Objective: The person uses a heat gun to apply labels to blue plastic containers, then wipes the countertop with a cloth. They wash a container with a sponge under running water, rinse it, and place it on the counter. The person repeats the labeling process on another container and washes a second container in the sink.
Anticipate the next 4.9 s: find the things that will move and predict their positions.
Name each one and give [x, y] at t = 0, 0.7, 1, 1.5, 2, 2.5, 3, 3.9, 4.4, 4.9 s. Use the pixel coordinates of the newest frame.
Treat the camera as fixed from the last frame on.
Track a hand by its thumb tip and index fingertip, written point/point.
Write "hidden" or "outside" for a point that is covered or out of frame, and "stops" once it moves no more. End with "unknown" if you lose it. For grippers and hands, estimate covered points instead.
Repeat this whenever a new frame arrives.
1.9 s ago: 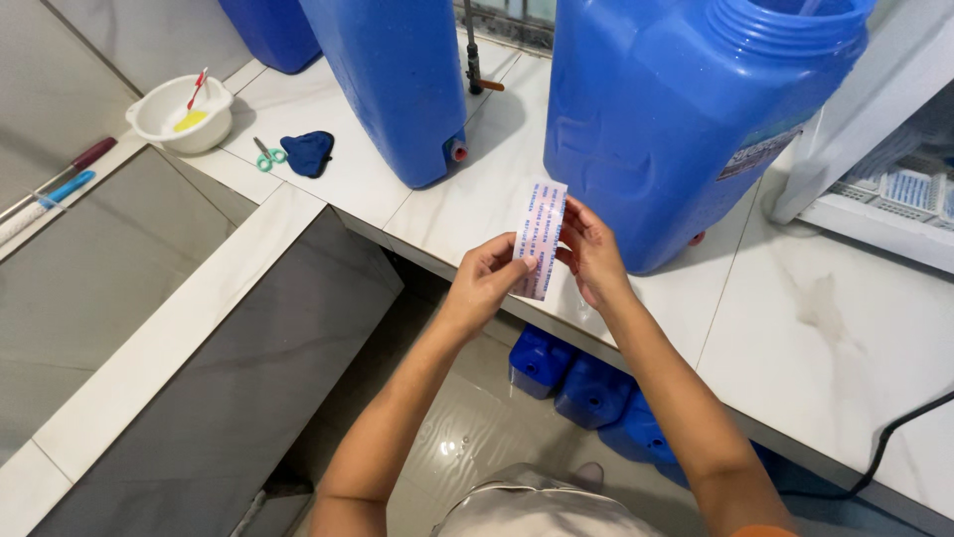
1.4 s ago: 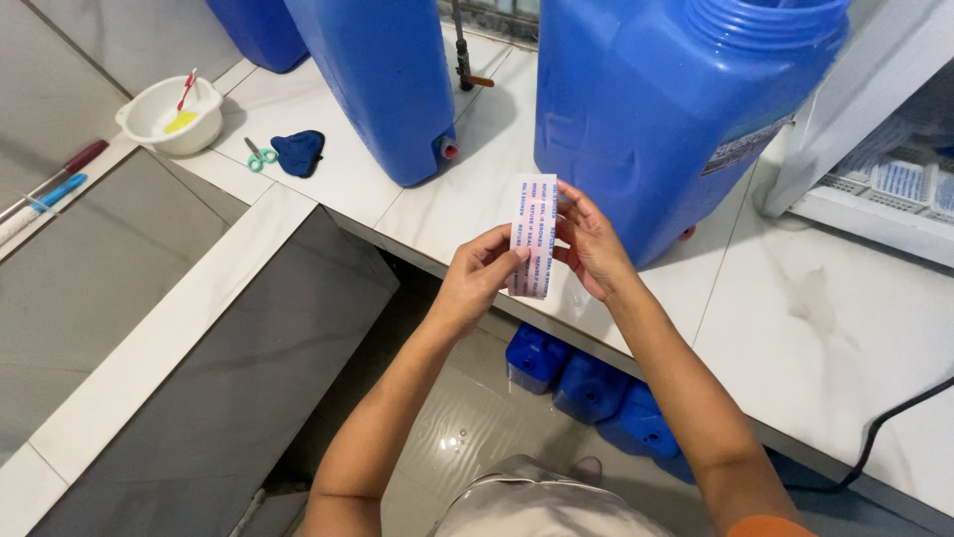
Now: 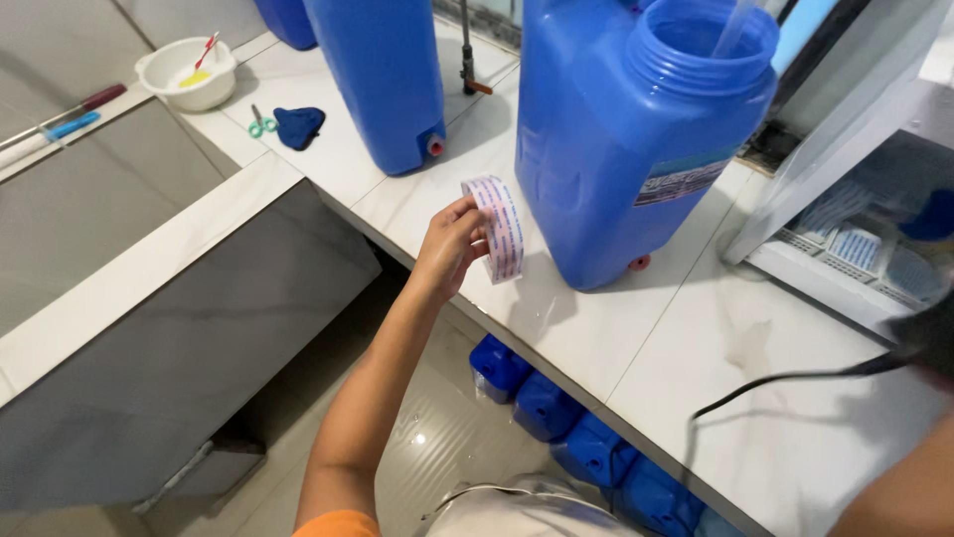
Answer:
red round cap: [493, 228] [381, 213] [361, 209] [367, 209] [384, 204] [376, 216] [375, 234] [367, 224] [359, 198] [456, 226]
large printed shrink band: [498, 227] [410, 201] [396, 194] [398, 198] [395, 225] [353, 211] [362, 208] [398, 211] [423, 172] [442, 212]
red and black heat gun: hidden [556, 350] [536, 348] [539, 330] [562, 348] [591, 320] [600, 303] [568, 334] [569, 322] [627, 334]
left hand: [487, 214]/[499, 204] [382, 196]/[391, 185] [365, 193]/[374, 185] [366, 196]/[375, 186] [335, 192]/[350, 187] [319, 210]/[342, 195] [330, 227]/[348, 214] [346, 218]/[377, 200] [415, 238]/[408, 211] [472, 282]/[493, 254]

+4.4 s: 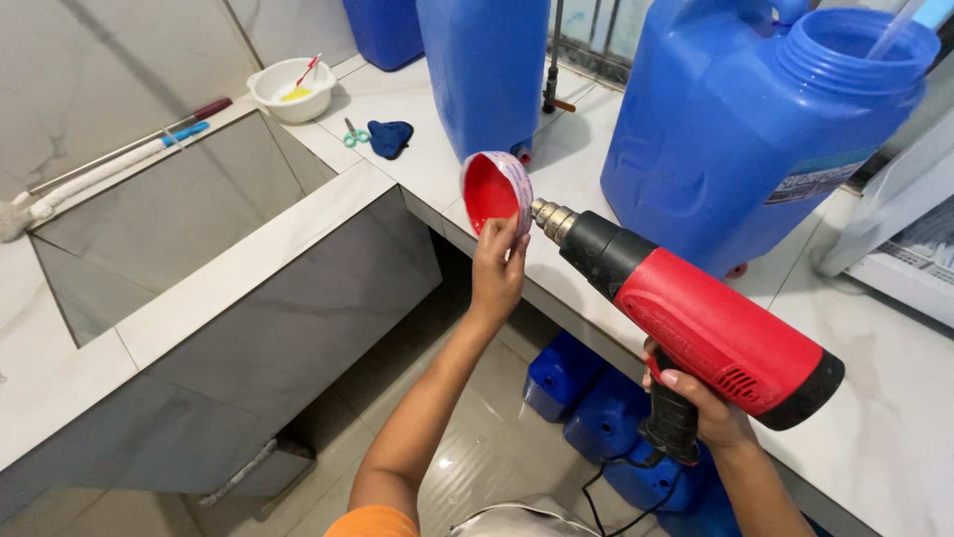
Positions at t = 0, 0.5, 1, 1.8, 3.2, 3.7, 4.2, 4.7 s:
red round cap: [493, 194] [578, 224] [768, 325] [848, 373] stops
large printed shrink band: [517, 182] [531, 221] [702, 301] [791, 415] stops
red and black heat gun: [693, 318] [754, 331] [952, 467] outside outside outside outside [948, 364]
small printed shrink seal: hidden hidden hidden hidden [729, 326] [723, 311] [714, 295] [705, 279]
left hand: [528, 237]/[524, 211] [578, 282]/[603, 255] [724, 374]/[758, 363] [940, 269]/[940, 267] [716, 310]/[718, 299] [715, 310]/[719, 301] [729, 312]/[726, 316] [712, 313]/[715, 294]
right hand: [668, 375]/[654, 344] [713, 385]/[703, 357] [895, 504]/[875, 483] outside outside outside/[952, 376] [926, 408]/[897, 376] [916, 410]/[887, 380]

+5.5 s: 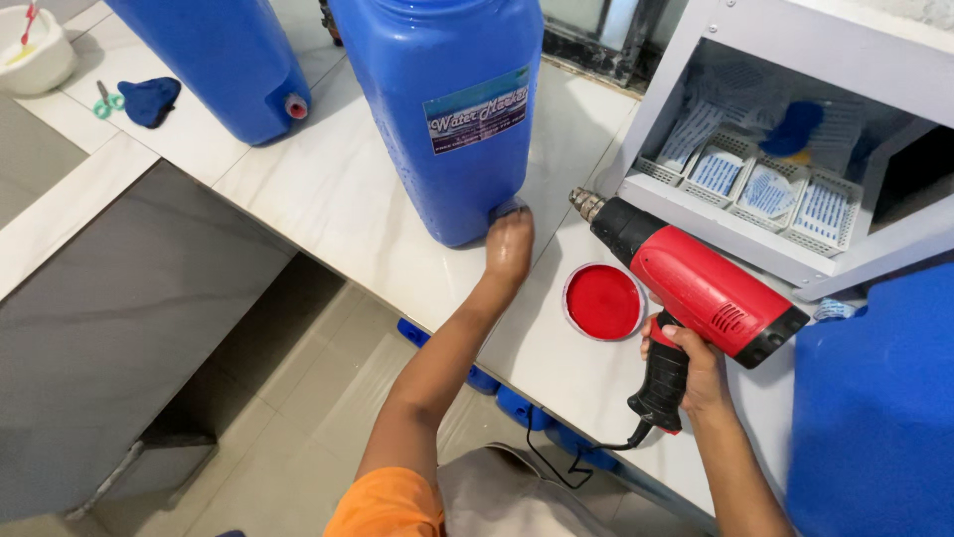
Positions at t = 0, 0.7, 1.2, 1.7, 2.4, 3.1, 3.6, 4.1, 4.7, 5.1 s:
red and black heat gun: [693, 279] [679, 274] [622, 257] [619, 242] [623, 252] outside hidden hidden hidden hidden
left hand: [520, 226]/[524, 212] [523, 252]/[517, 234] [497, 218]/[508, 209] [496, 220]/[505, 206] [488, 226]/[504, 208] [497, 243]/[510, 231] [398, 269]/[409, 257] [376, 268]/[383, 258] [345, 270]/[352, 261] [192, 380]/[196, 367]
right hand: [668, 330]/[655, 304] [661, 318]/[644, 309] [614, 296]/[604, 297] [610, 276]/[602, 280] [622, 290]/[608, 286] [819, 75]/[814, 78] [683, 53]/[671, 48] [489, 65]/[493, 61] [552, 135]/[572, 117] [224, 339]/[196, 325]

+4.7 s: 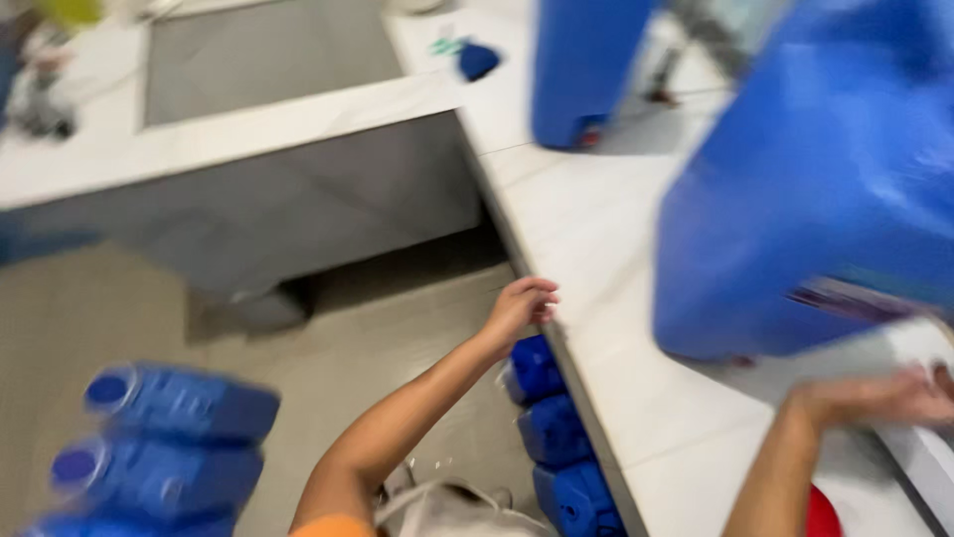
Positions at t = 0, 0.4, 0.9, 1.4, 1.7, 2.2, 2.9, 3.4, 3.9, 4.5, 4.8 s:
blue water jug with blue cap: [186, 406] [186, 406] [197, 413] [187, 421] [12, 438] outside [338, 130] [351, 135] [319, 147] [309, 156] [300, 163]
yellow sponge: hidden hidden hidden hidden hidden outside outside outside [270, 4] [218, 66] [252, 48]
left hand: [543, 294]/[552, 290] [367, 289]/[375, 281] [133, 397]/[126, 413] [110, 386]/[114, 394] outside outside [321, 66]/[303, 65] [317, 78]/[299, 82] [258, 77]/[249, 97] [233, 86]/[232, 108] [222, 84]/[224, 107]
right hand: [874, 332]/[910, 330] [421, 283]/[412, 260] [157, 192]/[156, 183] [162, 216]/[160, 191] [172, 211]/[157, 196] [437, 21]/[425, 7] [336, 17]/outside [311, 25]/[321, 32] [307, 63]/[320, 45] [264, 129]/[248, 112] [299, 89]/[285, 89]

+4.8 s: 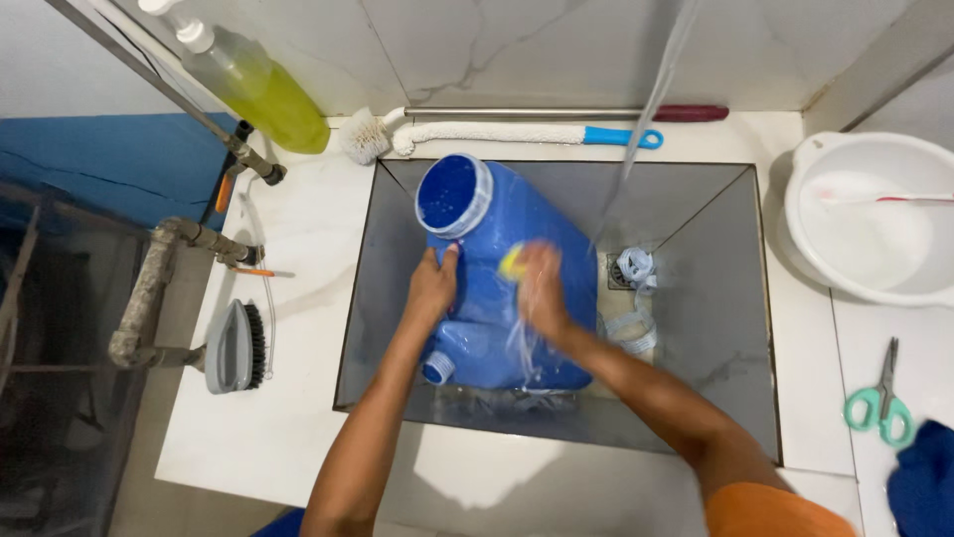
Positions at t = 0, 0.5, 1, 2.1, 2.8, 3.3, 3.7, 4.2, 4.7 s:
blue water jug with blue cap: [507, 283] [507, 291] [516, 296] [512, 302] [508, 295] [516, 284] [585, 273] [605, 283] [606, 288]
yellow sponge: [516, 263] [532, 203] [547, 188] [528, 183] [552, 213] [544, 239] [618, 265] [663, 243] hidden
left hand: [451, 246]/[442, 256] [443, 249]/[446, 270] [451, 249]/[457, 265] [487, 251]/[472, 236] [464, 235]/[455, 223] [498, 219]/[487, 211] [639, 214]/[636, 182] [680, 220]/[695, 182] [683, 234]/[700, 196]
right hand: [551, 254]/[531, 251] [531, 234]/[538, 205] [541, 222]/[556, 189] [524, 171]/[525, 173] [545, 237]/[561, 212] [540, 277]/[547, 240] [620, 285]/[621, 249] [660, 264]/[660, 244] [622, 220]/[642, 178]

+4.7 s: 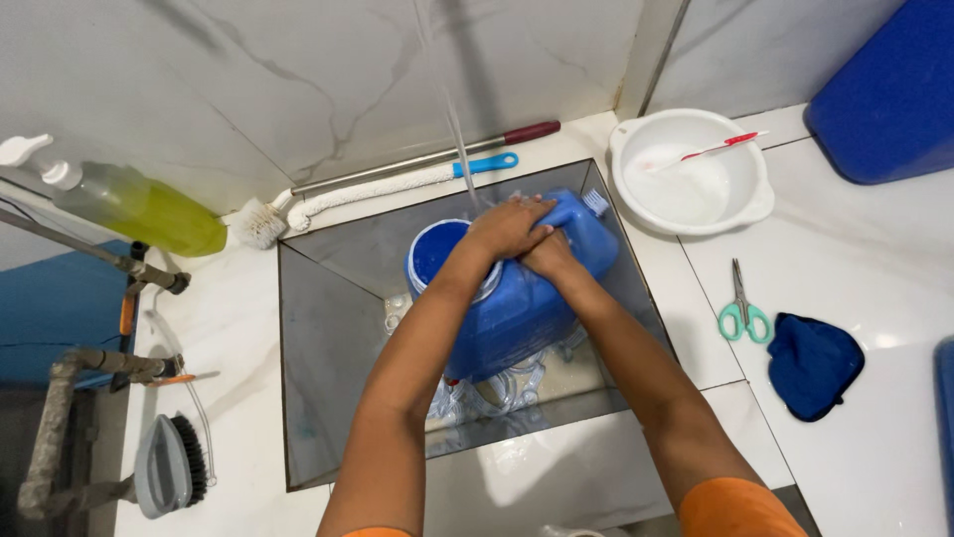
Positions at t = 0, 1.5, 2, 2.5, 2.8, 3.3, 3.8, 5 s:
blue water jug with blue cap: [511, 294] [476, 303] [475, 301] [462, 301] [448, 312] [497, 292] [505, 302] [534, 324]
clear water hose: [449, 104] [449, 90] [445, 93] [450, 90] [449, 97] [454, 82] [458, 97] [458, 97]
left hand: [554, 229]/[558, 196] [479, 239]/[467, 201] [448, 228]/[432, 220] [426, 283]/[411, 278] [395, 308]/[382, 300] [500, 232]/[485, 211] [499, 278]/[491, 258] [544, 317]/[537, 294]
right hand: [504, 233]/[508, 194] [463, 175]/[460, 190] [470, 168]/[464, 179] [477, 163]/[476, 181] [486, 170]/[484, 187] [479, 150]/[488, 154] [534, 279]/[534, 236] [604, 365]/[571, 296]

